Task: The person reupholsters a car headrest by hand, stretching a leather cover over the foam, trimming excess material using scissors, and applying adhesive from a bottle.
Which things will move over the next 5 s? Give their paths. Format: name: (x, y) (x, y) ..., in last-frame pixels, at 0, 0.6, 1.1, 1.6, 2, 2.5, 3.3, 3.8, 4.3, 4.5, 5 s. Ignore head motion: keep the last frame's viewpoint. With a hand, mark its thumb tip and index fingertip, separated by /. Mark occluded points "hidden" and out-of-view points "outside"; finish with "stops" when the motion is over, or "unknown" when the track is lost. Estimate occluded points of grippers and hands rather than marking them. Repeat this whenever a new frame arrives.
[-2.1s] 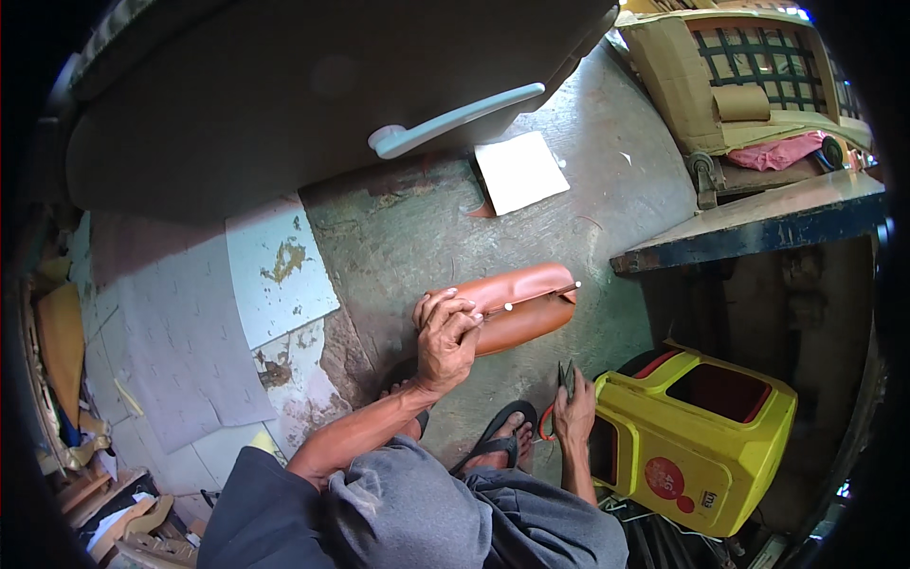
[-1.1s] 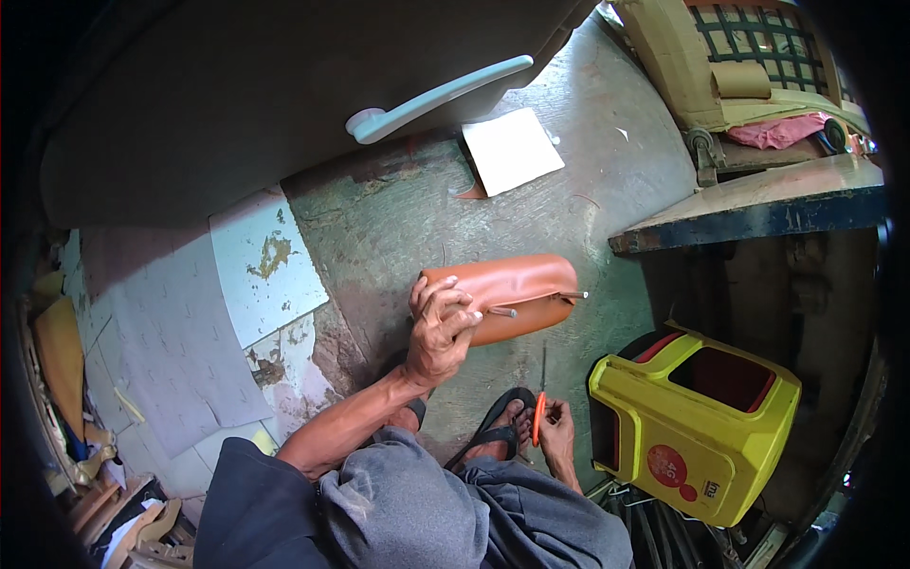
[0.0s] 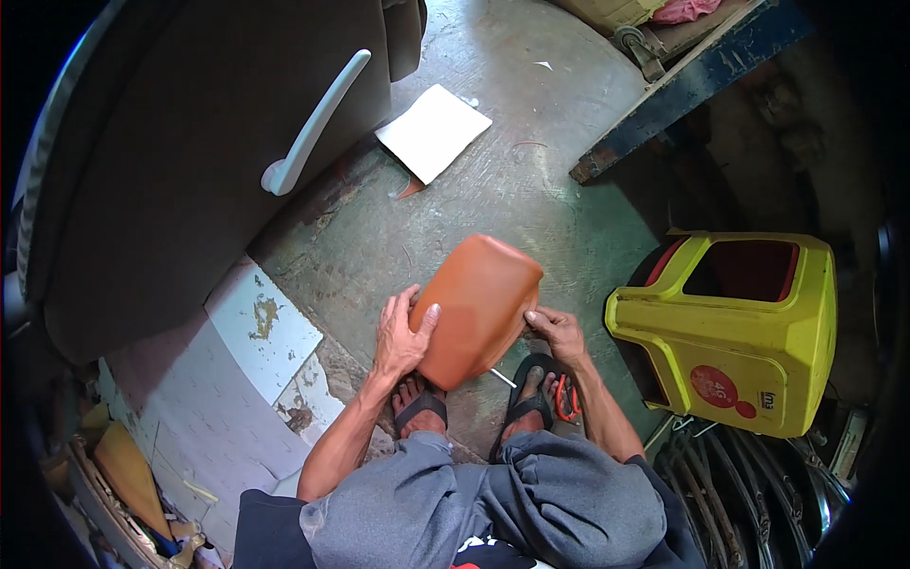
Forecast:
brown leather car headrest: (475, 310) (452, 311) (445, 309) (443, 304) (432, 317) (438, 304) (475, 297) stops
left hand: (426, 302)/(412, 288) (407, 310)/(418, 305) (453, 320)/(393, 291) (442, 314)/(387, 283) (412, 278)/(383, 268) (373, 302)/(397, 282) (427, 300)/(431, 270) (495, 327)/(504, 308) (494, 324)/(498, 318) (496, 316)/(500, 313) (498, 312)/(502, 309)
right hand: (529, 313)/(519, 310) (492, 276)/(498, 274) (486, 260)/(473, 282) (481, 258)/(480, 277) (477, 259)/(468, 281) (467, 261)/(475, 277) (517, 324)/(532, 285) (517, 328)/(519, 311) (518, 330)/(517, 316) (518, 327)/(519, 314) (566, 353)/(574, 332)

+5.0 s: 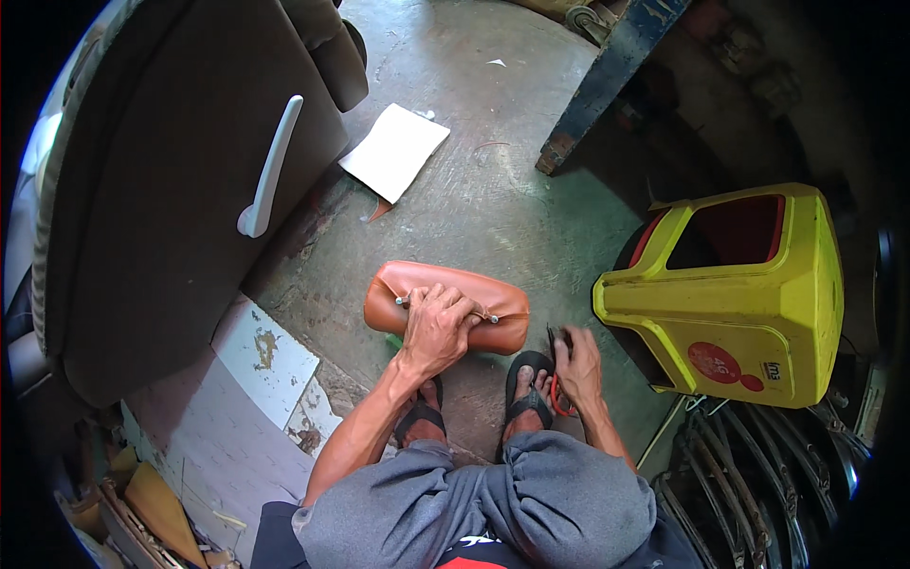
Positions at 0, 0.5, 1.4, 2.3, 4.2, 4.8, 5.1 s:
brown leather car headrest: (446, 307) (441, 309) (442, 304) (448, 304) (454, 316) (474, 307) (477, 306)
orange-handled scissors: (556, 367) (557, 363) (554, 383) (554, 383) (548, 360) (526, 347) (524, 350)
left hand: (473, 318)/(476, 314) (472, 317)/(474, 313) (475, 316)/(473, 307) (475, 316)/(475, 307) (475, 316)/(465, 312) (475, 300)/(493, 304) (507, 291)/(518, 290)
right hand: (555, 349)/(562, 327) (558, 391)/(574, 369) (532, 323)/(538, 298) (528, 299)/(528, 306) (551, 387)/(565, 380) (518, 376)/(544, 356) (519, 378)/(543, 356)

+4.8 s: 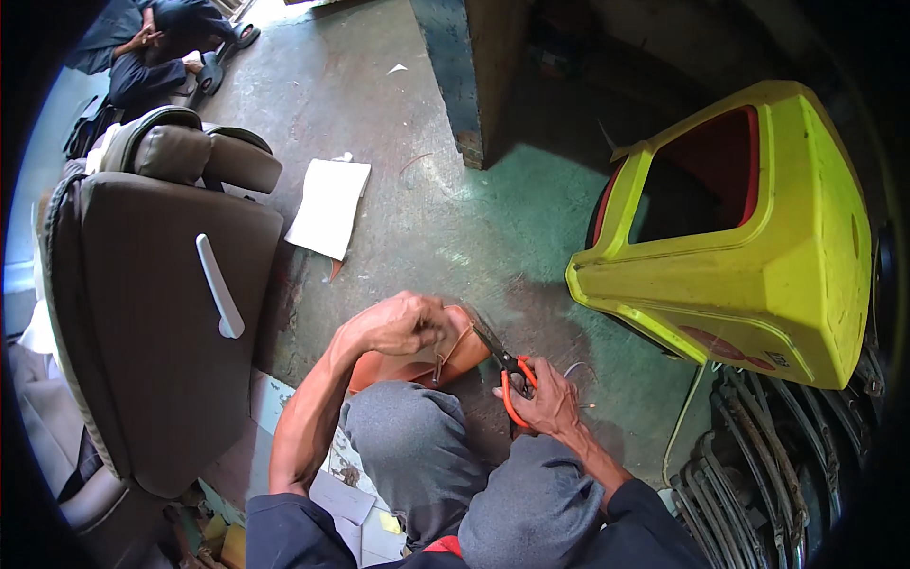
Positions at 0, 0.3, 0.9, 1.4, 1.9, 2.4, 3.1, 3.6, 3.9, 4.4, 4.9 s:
orange-handled scissors: (505, 358) (503, 361) (503, 357) (513, 342) (533, 363) (527, 369) (513, 371) (520, 358) (476, 343) (491, 370) (473, 396)
left hand: (429, 336)/(448, 334) (460, 316)/(472, 311) (467, 319)/(472, 319) (502, 280)/(502, 275) (470, 336)/(480, 331) (478, 314)/(481, 306) (471, 337)/(475, 329) (459, 312)/(454, 303) (411, 384)/(405, 367) (439, 370)/(435, 354) (445, 367)/(446, 348)
right hand: (499, 392)/(526, 363) (500, 394)/(524, 365) (499, 386)/(525, 364) (502, 376)/(525, 361) (528, 394)/(547, 381) (522, 402)/(540, 382) (507, 404)/(529, 378) (508, 396)/(529, 374) (470, 378)/(489, 356) (508, 392)/(525, 386) (508, 413)/(529, 409)

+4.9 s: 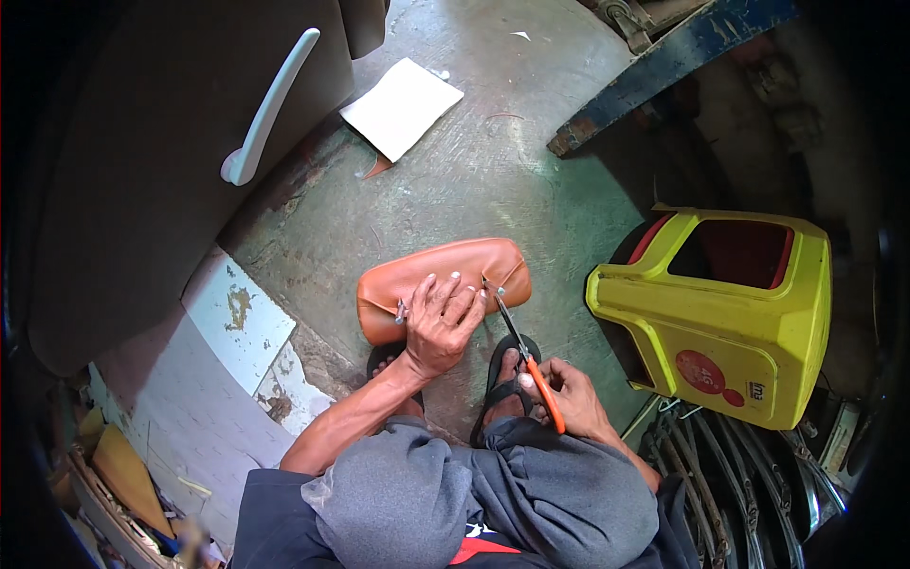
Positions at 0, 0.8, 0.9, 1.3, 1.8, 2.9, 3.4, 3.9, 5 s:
orange-handled scissors: (522, 349) (510, 346) (511, 345) (512, 342) (510, 347) (555, 340) (602, 350) stops
left hand: (467, 315)/(482, 294) (469, 316)/(485, 301) (470, 316)/(485, 301) (466, 312)/(482, 295) (464, 317)/(483, 301) (477, 288)/(476, 264) (469, 282)/(471, 273) (467, 275)/(461, 274) (472, 269)/(467, 262)
right hand: (521, 381)/(533, 384) (511, 370)/(521, 386) (511, 370)/(520, 385) (511, 367)/(517, 376) (509, 372)/(518, 379) (555, 361)/(568, 345) (492, 280)/(491, 267) (489, 271)/(487, 265) (479, 261)/(489, 232)

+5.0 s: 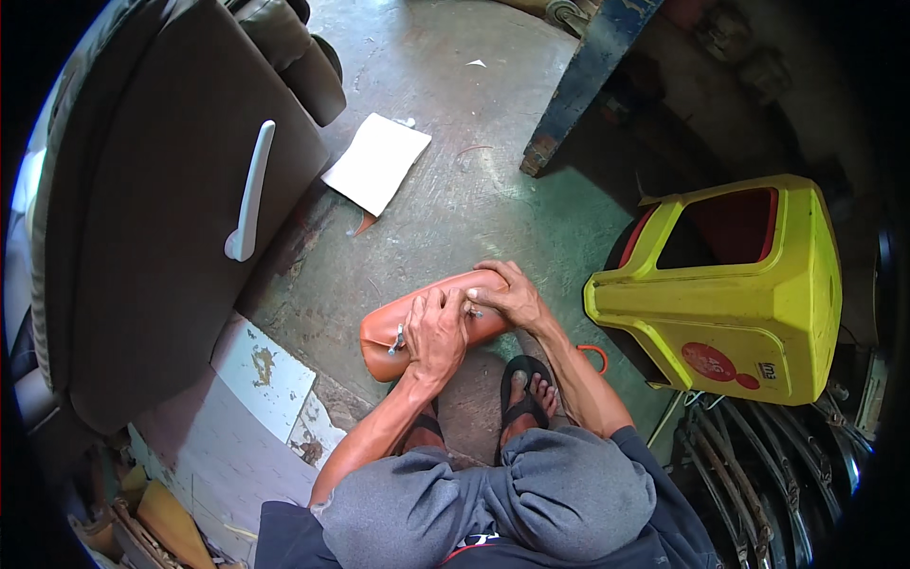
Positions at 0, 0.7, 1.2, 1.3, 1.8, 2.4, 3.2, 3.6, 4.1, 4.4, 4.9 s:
brown leather car headrest: (439, 321) (450, 303) (475, 280) (471, 279) (466, 276) (469, 276) (466, 272) (467, 272) (472, 277) stops
orange-handled scissors: (580, 351) (580, 351) (567, 354) (565, 354) (514, 377) (448, 351) (445, 340) (446, 337) (446, 346) (447, 342) (576, 364)
left hand: (465, 305)/(459, 299) (414, 331)/(404, 317) (444, 305)/(441, 292) (442, 303)/(439, 291) (436, 289)/(433, 281) (438, 291)/(439, 285) (436, 293)/(436, 282) (435, 294)/(435, 285) (437, 299)/(436, 289) (444, 312)/(446, 303) (454, 311)/(445, 288)
right hand: (471, 296)/(480, 266) (483, 268)/(490, 254) (577, 377)/(586, 354) (576, 380)/(586, 355) (525, 395)/(534, 372) (471, 357)/(485, 362) (466, 347)/(483, 340) (467, 345)/(484, 339) (465, 344)/(485, 345) (462, 335)/(493, 341) (579, 375)/(596, 358)

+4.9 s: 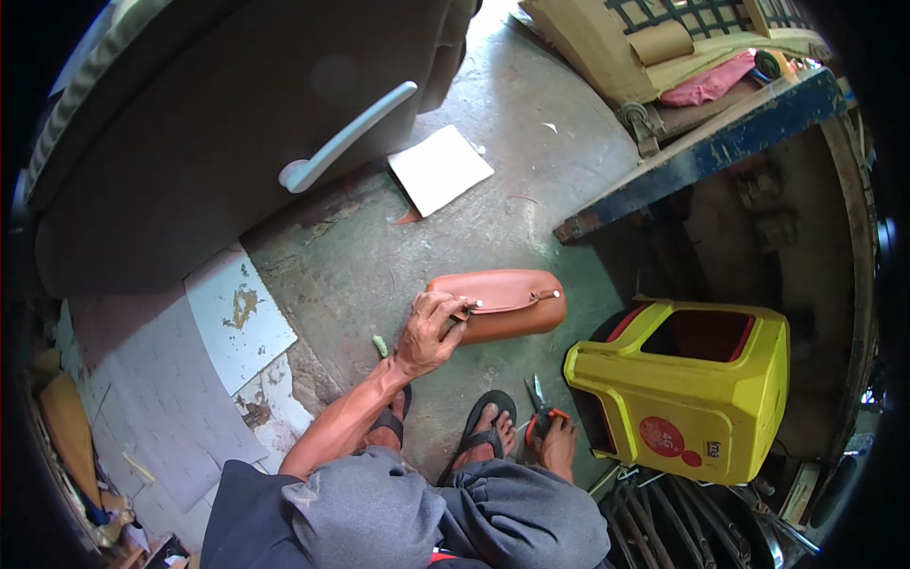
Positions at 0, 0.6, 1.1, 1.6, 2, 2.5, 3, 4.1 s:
brown leather car headrest: (493, 306) (486, 310) (482, 312) (494, 317) (488, 316) (488, 321) (491, 323) (454, 332)
orange-handled scissors: (542, 410) (569, 424) stops
left hand: (460, 327)/(463, 303) (452, 320)/(453, 314) (452, 314)/(448, 308) (471, 342)/(475, 318) (468, 315)/(464, 297) (479, 317)/(473, 306) (485, 300)/(479, 292) (472, 299)/(463, 267)
right hand: (533, 423)/(552, 412) (483, 322)/(480, 312) (472, 310)/(478, 306) (475, 309)/(480, 304) (497, 298)/(498, 282) (517, 318)/(517, 312) (517, 299)/(513, 270) (480, 345)/(502, 326)

